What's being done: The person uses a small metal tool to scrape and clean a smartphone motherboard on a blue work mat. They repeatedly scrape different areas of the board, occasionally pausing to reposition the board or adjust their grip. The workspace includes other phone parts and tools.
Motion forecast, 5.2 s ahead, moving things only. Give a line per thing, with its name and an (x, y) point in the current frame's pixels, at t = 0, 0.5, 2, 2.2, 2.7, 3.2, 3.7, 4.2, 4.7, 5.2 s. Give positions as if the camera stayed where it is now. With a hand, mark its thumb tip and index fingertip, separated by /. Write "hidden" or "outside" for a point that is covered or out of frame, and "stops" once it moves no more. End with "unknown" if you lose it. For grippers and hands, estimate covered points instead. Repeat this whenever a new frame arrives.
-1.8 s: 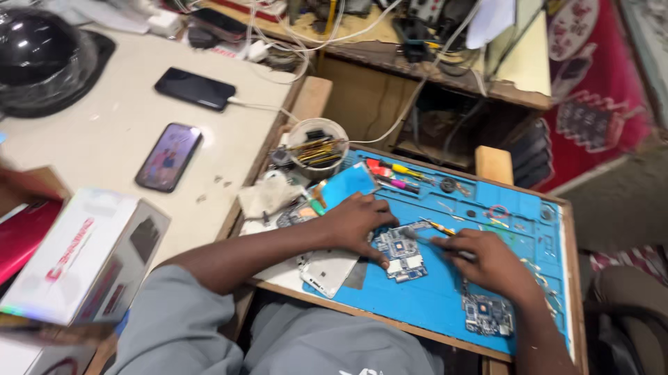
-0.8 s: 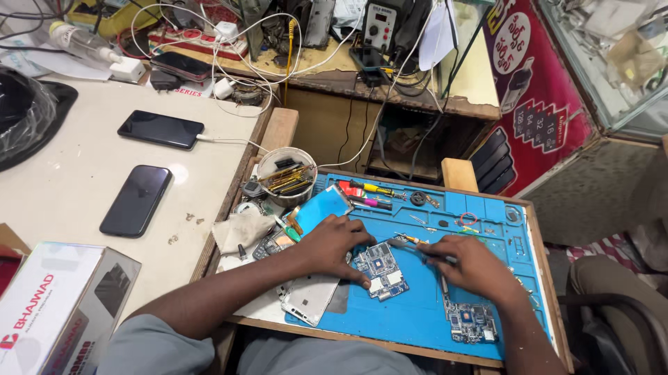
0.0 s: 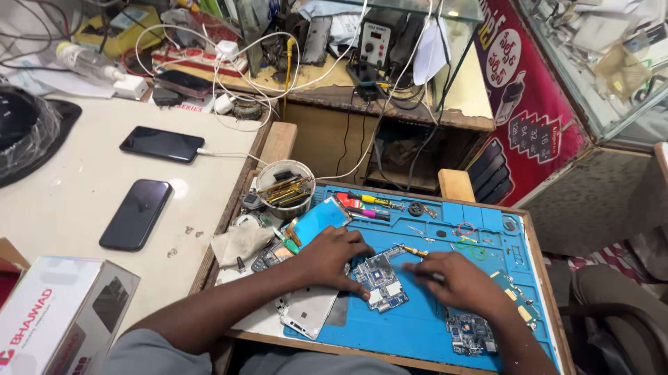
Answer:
small dark gray cleaning brush: (414, 270) (423, 261) (413, 266) (424, 261) (410, 270) (426, 258) (417, 265) (401, 277) (400, 287) (403, 297)
right hand: (424, 282)/(405, 265) (429, 273)/(414, 255) (426, 280)/(410, 262) (427, 275)/(415, 258) (425, 282)/(409, 265) (432, 271)/(420, 255) (430, 279)/(411, 257) (415, 290)/(397, 272) (412, 300)/(393, 284) (414, 309)/(398, 297)

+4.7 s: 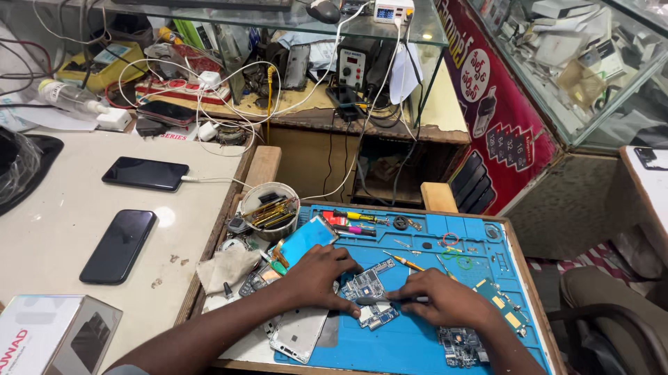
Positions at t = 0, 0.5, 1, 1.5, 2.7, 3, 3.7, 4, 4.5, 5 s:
small dark gray cleaning brush: (391, 300) (394, 310) (382, 298) (399, 279) (398, 271) (400, 276) (396, 276) (392, 285) (384, 291) (383, 291)
blue phone motherboard with silver slots: (371, 297) (370, 297) (369, 298) (371, 297) (375, 282) stops
left hand: (355, 321)/(356, 273) (353, 321)/(358, 273) (352, 324)/(357, 273) (351, 324)/(357, 273) (260, 36)/outside (265, 40)/outside (262, 43)/outside (271, 40)/outside (271, 47)/outside (274, 49)/outside
right hand: (404, 313)/(384, 298) (406, 322)/(389, 311) (392, 308)/(376, 294) (410, 292)/(393, 272) (405, 281)/(392, 266) (408, 283)/(394, 270) (404, 283)/(391, 270) (402, 291)/(389, 279) (404, 295)/(389, 287) (402, 295)/(389, 288)

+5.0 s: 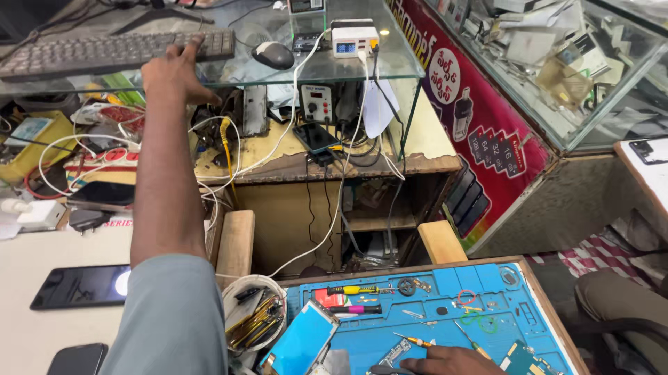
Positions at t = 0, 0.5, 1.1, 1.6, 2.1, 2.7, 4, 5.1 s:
small dark gray cleaning brush: (400, 372) (401, 370) (400, 369) (398, 371) (404, 353) outside (412, 366) (411, 372)
blue phone motherboard with silver slots: (389, 363) (389, 363) (389, 363) (389, 363) (389, 363) outside stops
left hand: (219, 105)/(194, 34) (216, 106)/(193, 34) (216, 107)/(192, 34) (215, 105)/(193, 32) (261, 145)/(253, 118) outside/(380, 356) outside/(372, 355) outside/(372, 357)
right hand: outside/(405, 364) (424, 374)/(406, 361) (427, 374)/(409, 364) outside/(406, 362) (419, 361)/(403, 350) outside (423, 373)/(407, 361) outside/(410, 369)

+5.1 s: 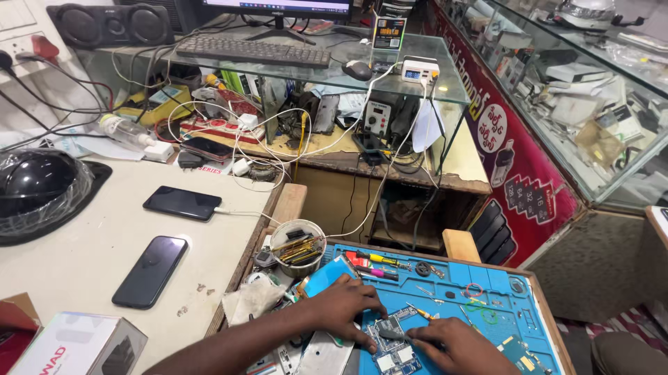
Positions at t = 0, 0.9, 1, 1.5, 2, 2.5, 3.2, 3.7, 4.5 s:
small dark gray cleaning brush: (413, 340) (427, 326) (423, 328) (413, 335) (421, 331) (429, 322) (412, 336) (419, 330) (420, 327)
right hand: (421, 347)/(413, 339) (432, 336)/(419, 318) (434, 340)/(416, 320) (422, 342)/(408, 328) (428, 337)/(416, 325) (439, 332)/(429, 318) (419, 344)/(410, 334) (426, 337)/(416, 323) (424, 337)/(415, 319)

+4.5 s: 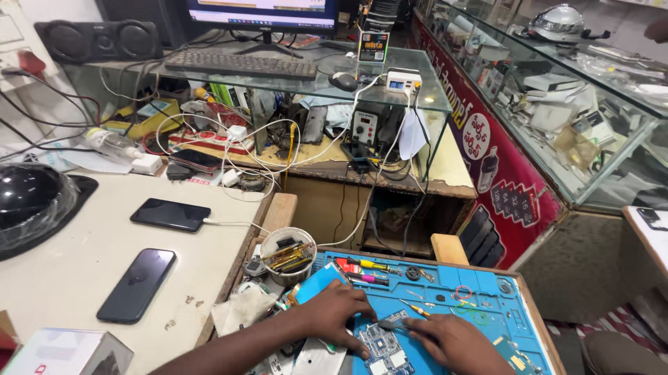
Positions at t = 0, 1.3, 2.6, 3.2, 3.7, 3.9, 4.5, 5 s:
small dark gray cleaning brush: (410, 331) (399, 349) (405, 334) (404, 342) (399, 344) (401, 349) (398, 348) (394, 348)
right hand: (414, 341)/(404, 323) (404, 355)/(394, 345) (419, 347)/(397, 327) (413, 355)/(395, 340) (415, 355)/(390, 339) (409, 360)/(393, 349) (408, 360)/(392, 348) (415, 361)/(389, 348)

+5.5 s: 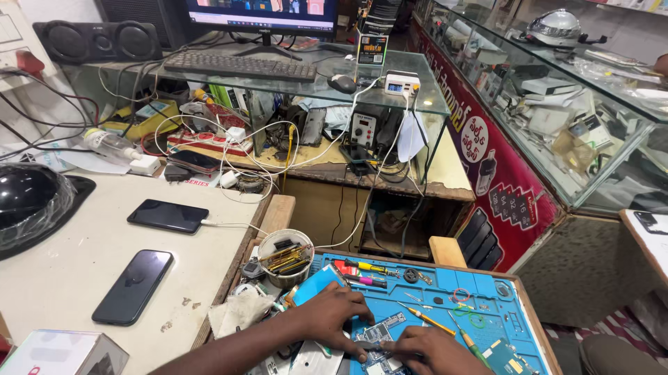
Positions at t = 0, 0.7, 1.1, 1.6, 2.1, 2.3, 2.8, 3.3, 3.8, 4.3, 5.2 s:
small dark gray cleaning brush: (390, 351) (390, 349) (391, 347) (404, 325) (405, 327) (409, 324) (398, 329) (408, 323) (403, 319) (398, 321) (407, 316)
right hand: (411, 365)/(386, 352) (411, 363)/(387, 348) (412, 362)/(385, 343) (425, 341)/(396, 321) (424, 337)/(398, 319) (426, 336)/(405, 320) (422, 341)/(393, 327) (426, 336)/(400, 322) (423, 334)/(397, 317) (421, 340)/(392, 319) (421, 333)/(397, 316)

